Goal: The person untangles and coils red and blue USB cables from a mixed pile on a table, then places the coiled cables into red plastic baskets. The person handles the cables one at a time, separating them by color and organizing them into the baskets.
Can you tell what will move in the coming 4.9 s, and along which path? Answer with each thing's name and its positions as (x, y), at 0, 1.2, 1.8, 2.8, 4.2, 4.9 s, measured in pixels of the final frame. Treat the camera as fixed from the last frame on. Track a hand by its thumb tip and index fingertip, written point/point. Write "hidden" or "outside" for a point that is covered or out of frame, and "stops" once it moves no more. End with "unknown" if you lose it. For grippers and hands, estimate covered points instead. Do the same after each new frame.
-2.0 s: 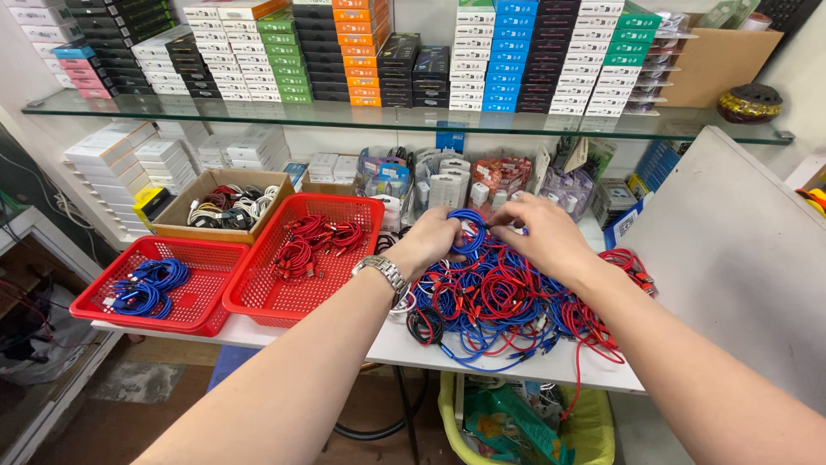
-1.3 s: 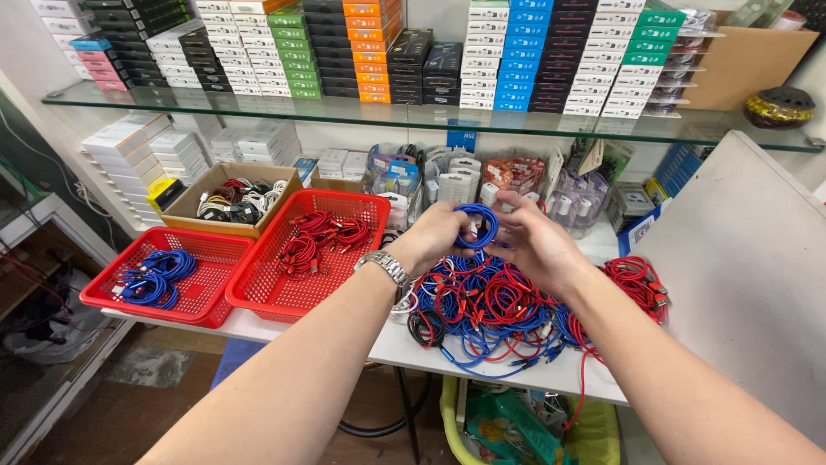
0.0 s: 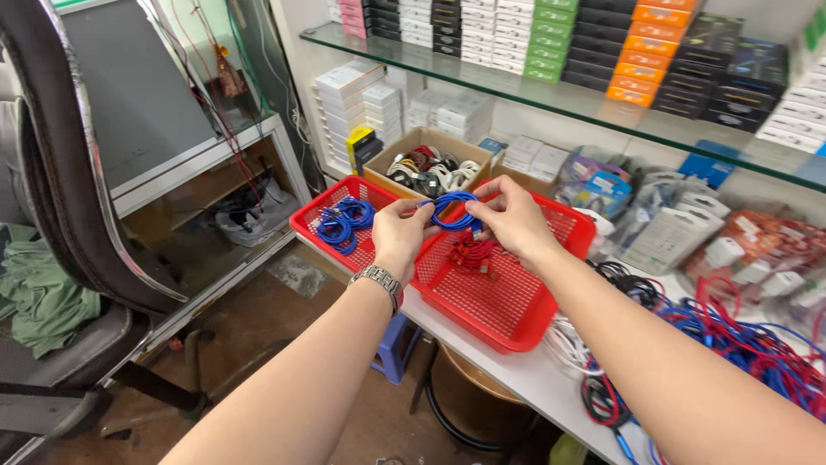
blue USB cable: (453, 211) (393, 223) (378, 238) stops
left hand: (430, 206)/(429, 202) (382, 220)/(381, 220) (486, 203)/(491, 202) outside outside outside
right hand: (470, 208)/(480, 200) (389, 214)/(396, 204) (491, 200)/(503, 198) outside outside outside

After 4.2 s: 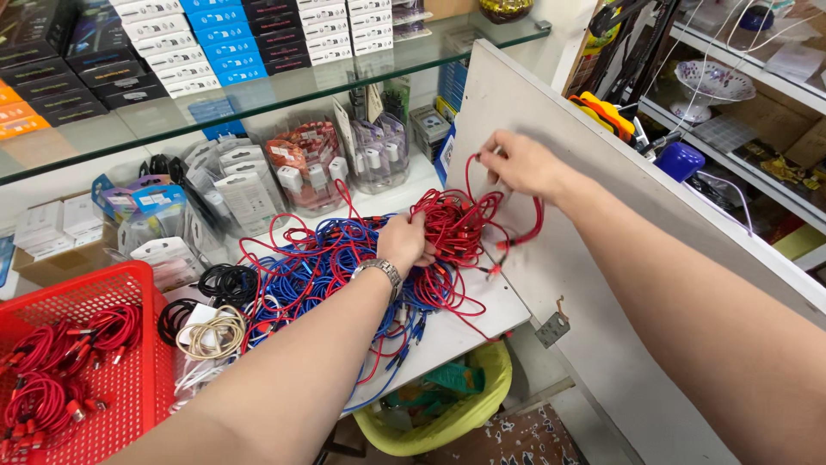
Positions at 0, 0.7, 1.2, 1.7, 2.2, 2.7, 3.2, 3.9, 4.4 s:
red USB cable: (497, 200) (383, 170) (427, 126) (367, 221) (249, 241) (172, 364) (198, 376) (273, 290) (277, 327)
left hand: (422, 212)/(426, 227) (333, 146)/(349, 154) (369, 237)/(376, 234) (283, 209)/(289, 214) (234, 236)/(253, 232) (146, 335)/(184, 337) (105, 332)/(120, 298) (269, 371)/(275, 356) (213, 371)/(253, 356)
right hand: (483, 160)/(482, 160) (425, 191)/(426, 215) (444, 106)/(427, 122) (377, 178)/(361, 205) (293, 228)/(291, 259) (231, 283)/(229, 242) (295, 420)/(283, 423) (317, 216)/(312, 233) (311, 314)/(315, 316)

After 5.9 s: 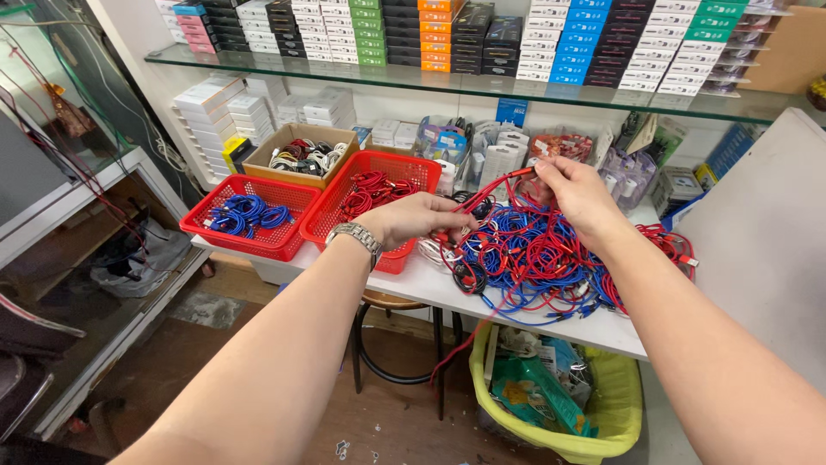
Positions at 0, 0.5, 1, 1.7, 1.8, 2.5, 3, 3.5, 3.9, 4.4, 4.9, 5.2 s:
red USB cable: (497, 187) (462, 212) (488, 160) (477, 201) (490, 189) (460, 219) (494, 197) (478, 226) (502, 204) (469, 221) (475, 182) (469, 232)
left hand: (463, 221)/(469, 231) (459, 224)/(446, 199) (434, 154)/(453, 170) (460, 196)/(471, 210) (471, 197)/(486, 213) (463, 156)/(479, 163) (490, 173)/(499, 196) (473, 199)/(474, 210) (494, 168)/(506, 185) (483, 190)/(483, 223) (455, 147)/(472, 154) (472, 200)/(470, 215)
right hand: (540, 165)/(533, 177) (490, 192)/(486, 203) (553, 172)/(540, 180) (501, 190)/(488, 208) (521, 172)/(512, 187) (462, 268)/(445, 286) (544, 184)/(537, 192) (499, 224)/(479, 236) (535, 211)/(527, 220) (505, 220)/(492, 231) (492, 233)/(473, 238) (478, 232)/(467, 243)

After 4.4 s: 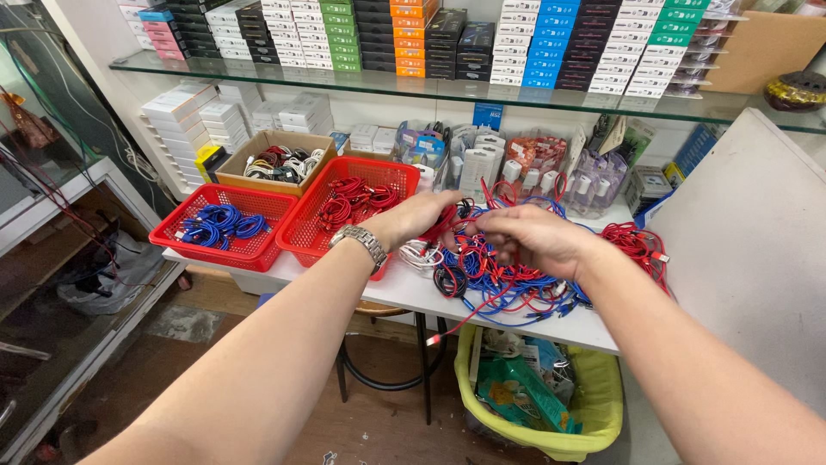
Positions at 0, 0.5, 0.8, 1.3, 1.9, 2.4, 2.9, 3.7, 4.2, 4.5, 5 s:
red USB cable: (447, 225) (450, 186) (447, 236) (453, 198) (445, 231) (454, 220) (463, 230) (461, 211) (443, 215) (427, 214) (367, 198)
left hand: (459, 193)/(460, 226) (429, 152)/(446, 158) (449, 203)/(448, 219) (442, 158)/(442, 177) (452, 195)/(469, 222) (449, 179)/(461, 197) (454, 225)/(441, 221) (446, 204)/(439, 209) (430, 211)/(418, 208) (416, 211)/(412, 209) (351, 197)/(349, 192)
right hand: (482, 223)/(470, 234) (469, 236)/(451, 241) (455, 236)/(445, 247) (491, 224)/(473, 228) (462, 223)/(466, 217) (472, 204)/(467, 214) (486, 227)/(489, 215) (487, 208)/(467, 199) (462, 209)/(454, 212) (446, 206)/(437, 197) (381, 200)/(387, 194)

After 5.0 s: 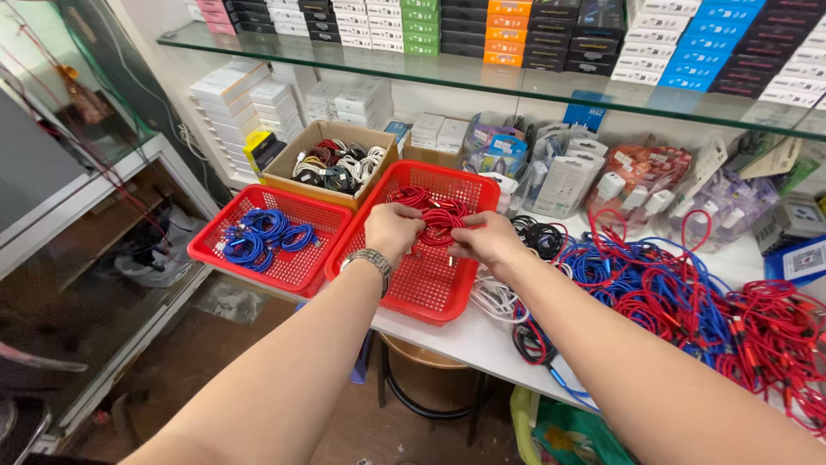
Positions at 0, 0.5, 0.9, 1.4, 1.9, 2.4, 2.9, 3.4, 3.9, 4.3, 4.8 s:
red USB cable: hidden hidden hidden hidden hidden (794, 343) (771, 262) (714, 233) (690, 240) (671, 223) (639, 192)
left hand: (420, 226)/(418, 219) (418, 230)/(422, 227) (434, 216)/(427, 215) (515, 190)/(514, 194) (740, 233)/(730, 236) (804, 326)/(781, 307) (775, 196)/(794, 212) (699, 154)/(733, 172) (714, 226)/(683, 274) (691, 218)/(692, 227) (667, 179)/(665, 186)
right hand: (457, 233)/(463, 222) (447, 255)/(468, 240) (458, 245)/(470, 245) (516, 206)/(520, 202) (759, 252)/(745, 254) (760, 391)/(780, 408) outside (724, 314)/(708, 299) (705, 248)/(732, 211) (746, 238)/(729, 211) (795, 236)/(779, 240)

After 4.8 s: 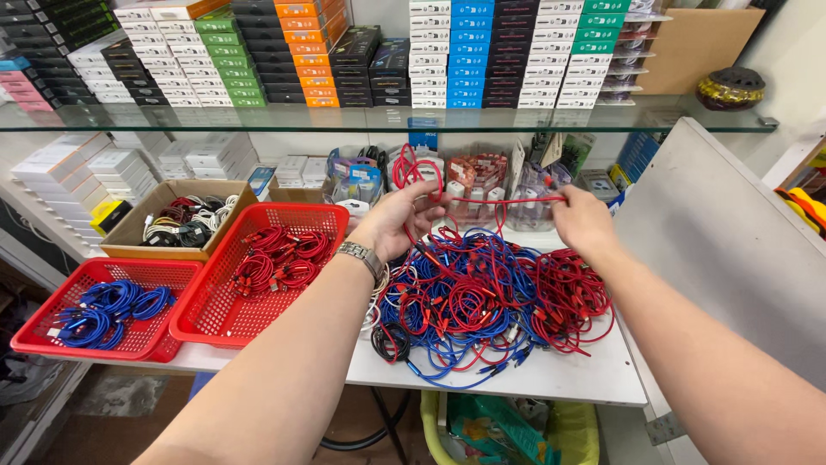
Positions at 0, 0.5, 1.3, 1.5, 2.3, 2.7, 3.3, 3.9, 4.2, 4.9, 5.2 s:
red USB cable: (432, 194) (421, 176) (405, 243) (406, 251) (405, 219) (437, 229) (472, 247) (480, 239) (507, 273) (505, 246) (511, 254)
left hand: (433, 180)/(438, 186) (387, 163)/(418, 177) (400, 253)/(391, 242) (400, 284)/(388, 279) (394, 229)/(402, 239) (449, 269)/(411, 255) (464, 228)/(472, 238) (464, 235)/(477, 256) (471, 253)/(491, 272) (437, 204)/(452, 221) (457, 213)/(469, 230)
right hand: (548, 204)/(546, 210) (465, 205)/(451, 214) (431, 207)/(428, 210) (434, 210)/(439, 207) (440, 188)/(430, 204) (462, 217)/(446, 234) (474, 268)/(458, 234) (514, 236)/(502, 246) (545, 257)/(548, 253) (553, 265)/(537, 287) (554, 287)/(553, 310)

